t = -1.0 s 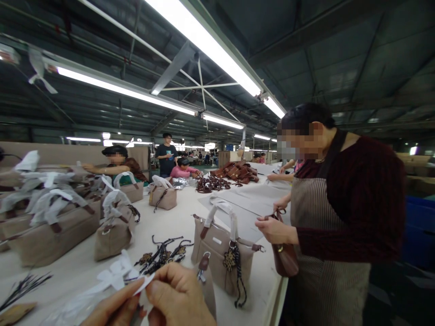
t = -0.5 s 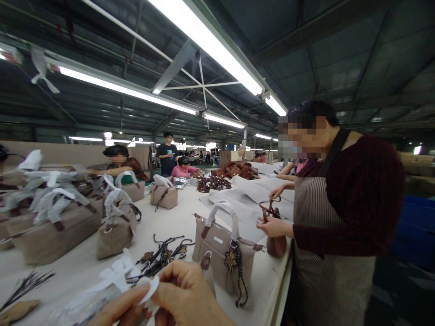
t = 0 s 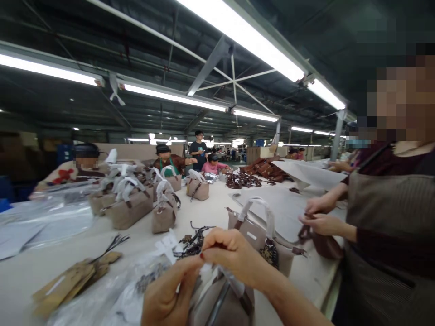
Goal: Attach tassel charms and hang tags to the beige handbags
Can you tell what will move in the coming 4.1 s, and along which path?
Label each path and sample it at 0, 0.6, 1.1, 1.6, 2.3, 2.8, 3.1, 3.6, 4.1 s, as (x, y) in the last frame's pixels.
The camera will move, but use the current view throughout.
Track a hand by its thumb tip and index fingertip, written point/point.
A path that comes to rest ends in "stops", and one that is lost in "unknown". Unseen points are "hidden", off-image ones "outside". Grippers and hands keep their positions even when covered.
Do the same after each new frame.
beige handbag with wrapped handles: (223, 303) (218, 306) (227, 299) (228, 302) (223, 314) outside outside outside outside
white serrated strip: (204, 264) (200, 247) hidden hidden (208, 255) (209, 267) (214, 266) (210, 255) (201, 230)
left hand: (194, 273)/(200, 265) (197, 261)/(206, 260) (201, 263)/(206, 252) (206, 271)/(210, 262) (211, 255)/(217, 255) (205, 276)/(200, 239) (226, 280)/(219, 282) (214, 266)/(211, 267) (209, 231)/(204, 236)
right hand: (202, 255)/(203, 260) (199, 237)/(202, 247) (206, 239)/(205, 244) (205, 241)/(202, 251) (216, 242)/(208, 253) (234, 274)/(228, 289) (229, 310)/(219, 314) (220, 293)/(213, 298) outside

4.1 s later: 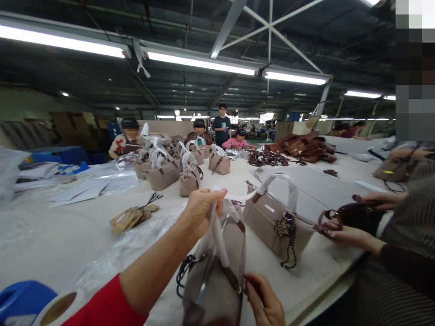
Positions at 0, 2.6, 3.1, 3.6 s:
beige handbag with wrapped handles: (216, 276) (211, 221) stops
white serrated strip: (220, 192) hidden hidden (237, 189)
bunch of brown hang tags: (133, 216) (132, 209) (130, 192) (89, 253)
left hand: (227, 194)/(223, 197) (148, 212)/(154, 207) (129, 187)/(132, 185) (141, 217)/(145, 212)

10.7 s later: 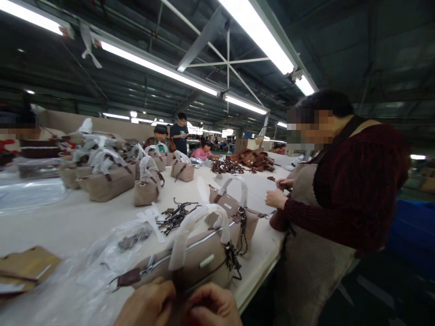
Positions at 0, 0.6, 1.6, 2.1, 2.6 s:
left hand: (169, 299)/(175, 311) (177, 287)/(178, 304) (185, 286)/(191, 293) (186, 288)/(186, 297) (181, 288)/(186, 298)
right hand: (194, 316)/(194, 305) (206, 287)/(201, 286) (197, 283)/(197, 284) unknown

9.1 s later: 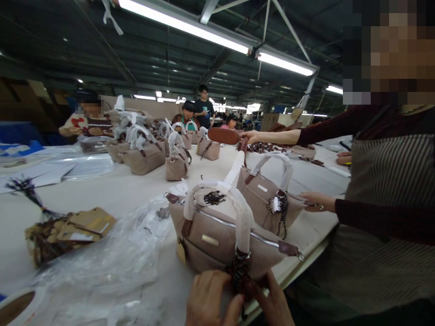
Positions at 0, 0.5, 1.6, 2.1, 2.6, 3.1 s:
dark tassel charm: (240, 273) (246, 272) (232, 264) (233, 264) (240, 271) (240, 271)
left hand: (230, 293)/(227, 280) (256, 289)/(258, 288) (225, 259)/(219, 255) (222, 259)/(218, 254) (136, 309)/(142, 296) (123, 318)/(138, 301)

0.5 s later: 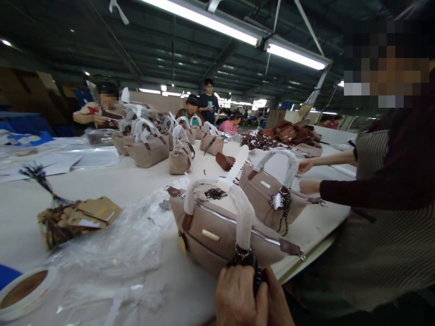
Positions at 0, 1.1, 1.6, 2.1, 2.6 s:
dark tassel charm: (246, 264) (233, 256) (234, 256) (241, 263) (241, 263)
left hand: (256, 280)/(258, 279) (227, 250)/(221, 247) (224, 250)/(219, 246) (140, 292)/(146, 280) (129, 299)/(143, 285)
right hand: (254, 277)/(252, 268) (254, 266)/(255, 265) (250, 275)/(248, 255) unknown

